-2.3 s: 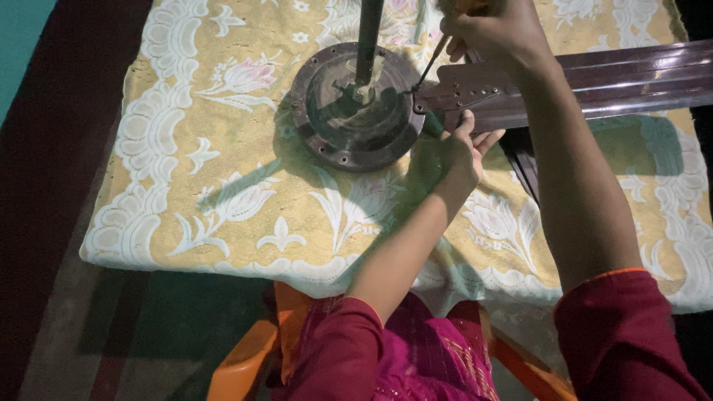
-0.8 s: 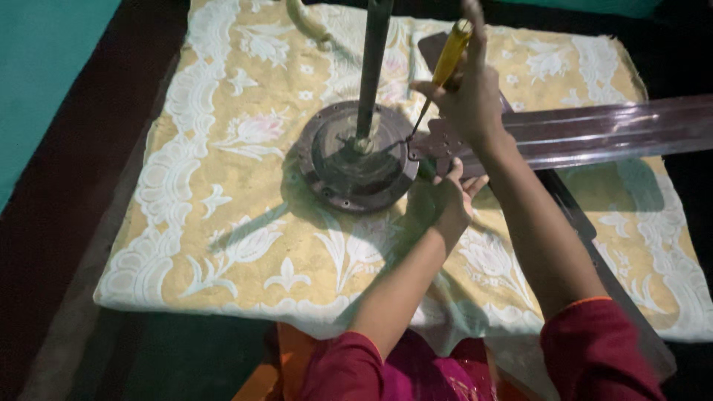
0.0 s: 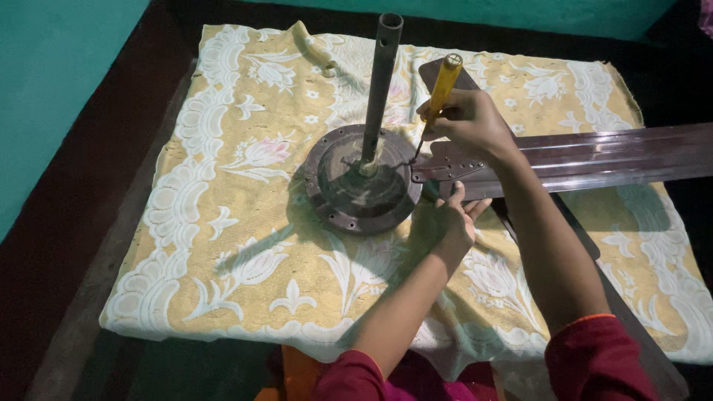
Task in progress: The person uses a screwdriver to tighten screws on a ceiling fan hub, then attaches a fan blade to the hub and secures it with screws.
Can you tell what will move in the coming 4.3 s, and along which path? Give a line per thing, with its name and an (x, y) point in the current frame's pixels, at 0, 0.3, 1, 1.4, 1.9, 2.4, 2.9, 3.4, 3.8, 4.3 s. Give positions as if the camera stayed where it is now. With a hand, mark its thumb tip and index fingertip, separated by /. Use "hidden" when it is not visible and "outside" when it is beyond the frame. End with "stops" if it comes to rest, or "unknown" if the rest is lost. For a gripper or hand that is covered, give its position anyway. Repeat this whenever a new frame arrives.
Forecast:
yellow-handled screwdriver: (439, 98) (432, 97) (436, 94) (425, 93) (438, 101) (430, 91) (443, 85) (424, 90) (432, 97) (475, 101)
right hand: (430, 124)/(424, 111) (419, 123)/(435, 110) (426, 124)/(420, 110) (413, 121)/(423, 103) (423, 136)/(426, 120) (425, 131)/(419, 119) (422, 122)/(434, 104) (420, 130)/(419, 120) (429, 125)/(437, 102) (459, 107)/(464, 89)

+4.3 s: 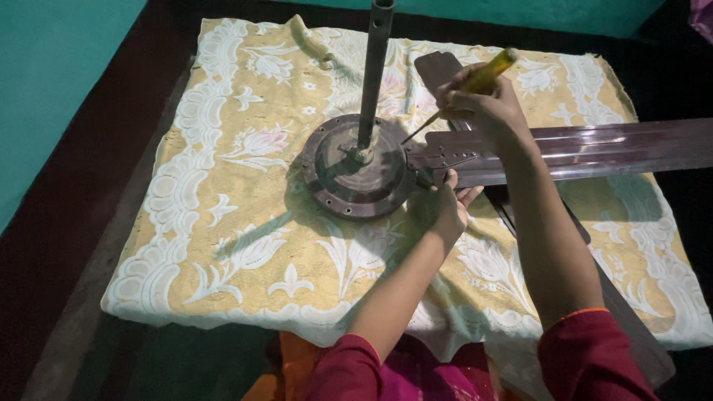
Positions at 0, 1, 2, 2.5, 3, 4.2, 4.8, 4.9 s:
yellow-handled screwdriver: (468, 89) (460, 75) (454, 78) (453, 81) (450, 79) (451, 71) (440, 83) (444, 69)
dark brown fan blade: (579, 151) (592, 163) (585, 158) (581, 158) (585, 159) (696, 232) stops
left hand: (453, 170)/(452, 169) (449, 169)/(448, 164) (448, 168)/(449, 168) (448, 169)/(443, 174) (450, 166)/(454, 169) (465, 54)/(465, 25) (460, 55)/(448, 36) (458, 54)/(443, 39)
right hand: (453, 96)/(458, 78) (453, 91)/(499, 26) (449, 87)/(486, 43) (452, 87)/(481, 40) (449, 83)/(476, 39) (433, 92)/(448, 78) (433, 91)/(438, 46) (433, 87)/(439, 46)

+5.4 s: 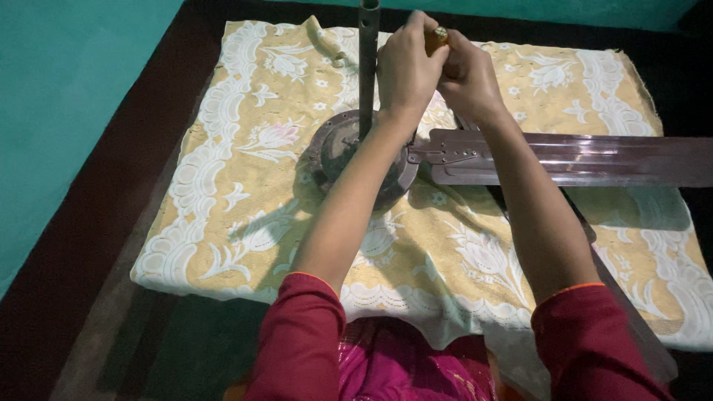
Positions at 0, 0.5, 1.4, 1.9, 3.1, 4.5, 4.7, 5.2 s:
yellow-handled screwdriver: (435, 56) (435, 59) (424, 92) (435, 93) (447, 91) (443, 91) (442, 93) (438, 97)
left hand: (447, 42)/(431, 26) (439, 50)/(431, 24) (415, 43)/(380, 7) (394, 62)/(383, 103) (380, 74)/(380, 96) (384, 88)/(384, 109) (388, 91)/(389, 112) (395, 94)/(394, 118)
right hand: (428, 75)/(432, 45) (427, 79)/(436, 39) (425, 91)/(422, 76) (443, 74)/(430, 55) (456, 35)/(463, 67) (446, 34)/(464, 74) (445, 32)/(456, 71) (453, 29)/(446, 68)

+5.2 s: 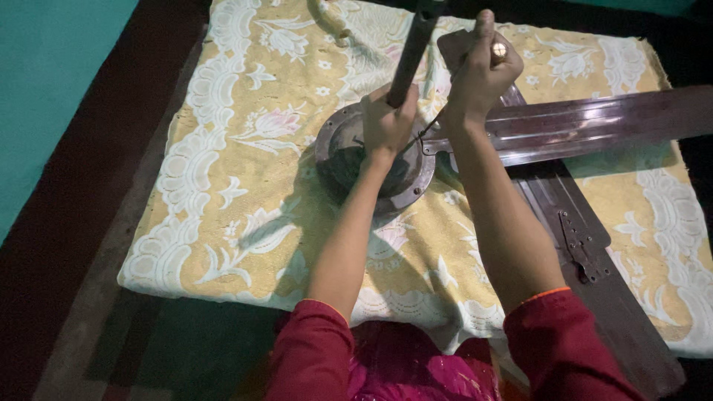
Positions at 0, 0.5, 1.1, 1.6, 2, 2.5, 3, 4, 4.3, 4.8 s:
yellow-handled screwdriver: (462, 95) (512, 100) (548, 154) (449, 123) (420, 124) (418, 121) (426, 136) stops
dark brown fan blade: (585, 125) (585, 125) (585, 125) (585, 125) (585, 125) (584, 121) (586, 120) (573, 108) stops
round fan hub with rod: (375, 157) (370, 164) (377, 171) (379, 177) (376, 170) (376, 156) (377, 155) stops
left hand: (413, 86)/(410, 112) (403, 84)/(381, 78) (566, 163)/(547, 140) (445, 135)/(428, 127) (419, 140)/(405, 136) (418, 139)/(407, 132) (418, 156)/(412, 138) stops
right hand: (487, 18)/(474, 62) (572, 67)/(549, 92) (688, 128)/(634, 147) (462, 202)/(467, 191) (478, 183)/(468, 174) (466, 160)/(468, 171) (473, 154)/(478, 171) (478, 153)/(475, 159) stops

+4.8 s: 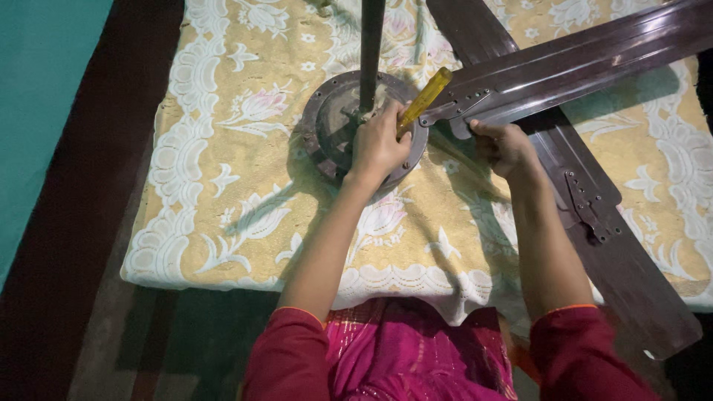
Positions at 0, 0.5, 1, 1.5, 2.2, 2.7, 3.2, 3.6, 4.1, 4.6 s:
dark brown fan blade: (579, 62) (581, 86) (578, 78) (585, 81) (577, 81) (574, 82) stops
right hand: (475, 122)/(474, 128) (470, 130)/(479, 140) (475, 131)/(476, 134) (473, 146)/(479, 157) (431, 119)/(428, 107) (430, 125)/(426, 113) (426, 124)/(420, 120) (419, 125)/(413, 122) (416, 122)/(424, 121) (436, 126)/(421, 114)

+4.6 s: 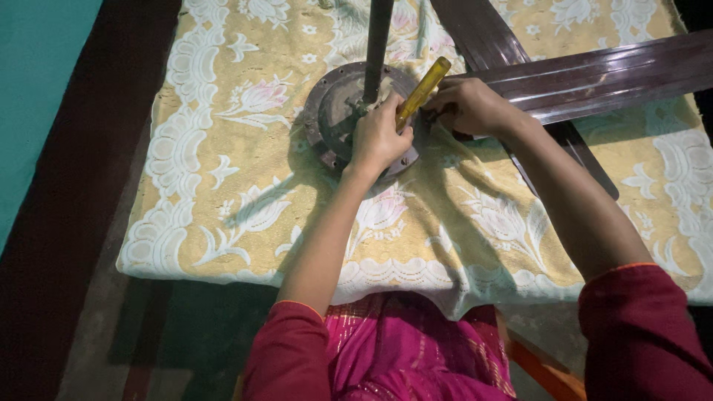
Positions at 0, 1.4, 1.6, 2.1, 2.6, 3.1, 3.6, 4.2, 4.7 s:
yellow-handled screwdriver: (417, 96) (419, 92) (419, 93) (418, 93) (421, 95) (430, 104) (428, 109) (424, 108) (424, 104)
dark brown fan blade: (582, 82) (571, 113) (571, 112) (560, 85) (560, 79) (552, 78) (546, 66) (545, 72) (543, 75)
left hand: (409, 127)/(401, 106) (413, 123)/(400, 100) (414, 123)/(401, 100) (414, 125)/(400, 100) (416, 122)/(406, 97) (414, 123)/(413, 88) (416, 126)/(414, 91) (411, 130)/(409, 100) (413, 126)/(408, 98)
right hand: (440, 119)/(426, 107) (446, 84)/(439, 83) (447, 88)/(437, 85) (442, 78)/(438, 76) (472, 103)/(473, 108) (465, 134)/(450, 105) (464, 128)/(447, 111) stops

